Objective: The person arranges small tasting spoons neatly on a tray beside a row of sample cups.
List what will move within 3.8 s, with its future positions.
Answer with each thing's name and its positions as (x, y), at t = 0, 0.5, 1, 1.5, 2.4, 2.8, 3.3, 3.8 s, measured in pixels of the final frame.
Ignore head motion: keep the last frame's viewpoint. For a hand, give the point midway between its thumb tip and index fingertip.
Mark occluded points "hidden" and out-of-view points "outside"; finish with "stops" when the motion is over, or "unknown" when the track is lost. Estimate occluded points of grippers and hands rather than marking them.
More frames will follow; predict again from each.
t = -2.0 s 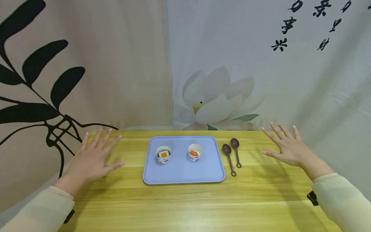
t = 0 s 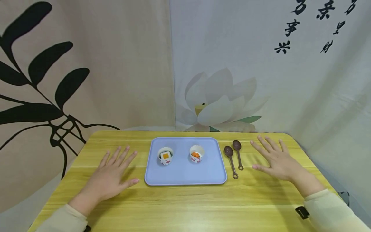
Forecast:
left hand: (134, 164) (139, 167) (142, 168) (145, 169) unknown
right hand: (248, 153) (245, 157) (240, 161) (235, 164) (225, 167) (221, 168) (217, 169) unknown

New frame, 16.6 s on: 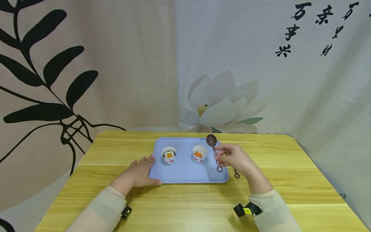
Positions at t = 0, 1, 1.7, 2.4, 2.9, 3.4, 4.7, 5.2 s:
small brown spoon: (215, 151) (205, 154) (201, 154) (197, 156) (194, 155) (190, 157) (183, 160) (183, 160)
right hand: (212, 154) (201, 156) (197, 156) (193, 157) (191, 158) (187, 158) (180, 162) (179, 162)

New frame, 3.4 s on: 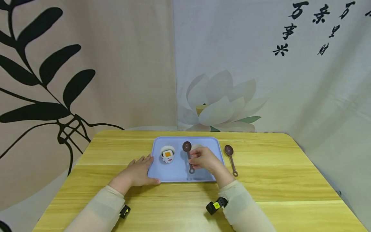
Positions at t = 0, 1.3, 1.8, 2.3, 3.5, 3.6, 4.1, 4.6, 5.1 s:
small brown spoon: (189, 156) (182, 159) stops
right hand: (186, 158) (179, 161) (178, 161) (177, 161) (178, 162) (178, 162) (178, 162) (180, 159) (186, 158)

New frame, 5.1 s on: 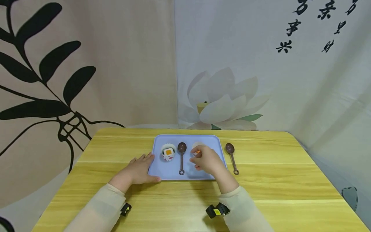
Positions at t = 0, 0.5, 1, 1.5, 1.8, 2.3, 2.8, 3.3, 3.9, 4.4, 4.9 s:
right hand: (187, 156) (192, 155) (201, 153) (209, 151) (215, 149) (222, 148) (226, 149) (228, 152) (229, 155) (229, 157) (228, 158)

